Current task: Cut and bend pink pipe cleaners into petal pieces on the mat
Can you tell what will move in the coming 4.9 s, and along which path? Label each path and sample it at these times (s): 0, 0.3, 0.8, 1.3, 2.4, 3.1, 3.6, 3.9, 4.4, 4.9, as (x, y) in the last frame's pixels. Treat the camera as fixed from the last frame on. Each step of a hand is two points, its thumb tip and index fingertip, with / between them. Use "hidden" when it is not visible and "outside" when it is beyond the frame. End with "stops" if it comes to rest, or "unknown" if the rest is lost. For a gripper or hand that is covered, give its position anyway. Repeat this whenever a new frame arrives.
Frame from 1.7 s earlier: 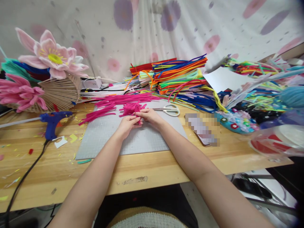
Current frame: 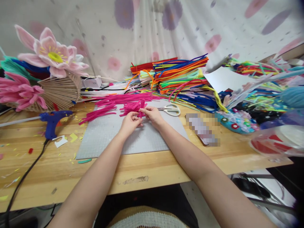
left hand: (155, 118)/(151, 114) (153, 118)/(153, 117) (151, 111)/(151, 113) (152, 113)/(144, 109) (152, 113)/(151, 115) (149, 114)/(149, 113) (147, 115)/(149, 116) (150, 115)/(151, 115) (149, 115)/(151, 117) (150, 115)/(149, 114)

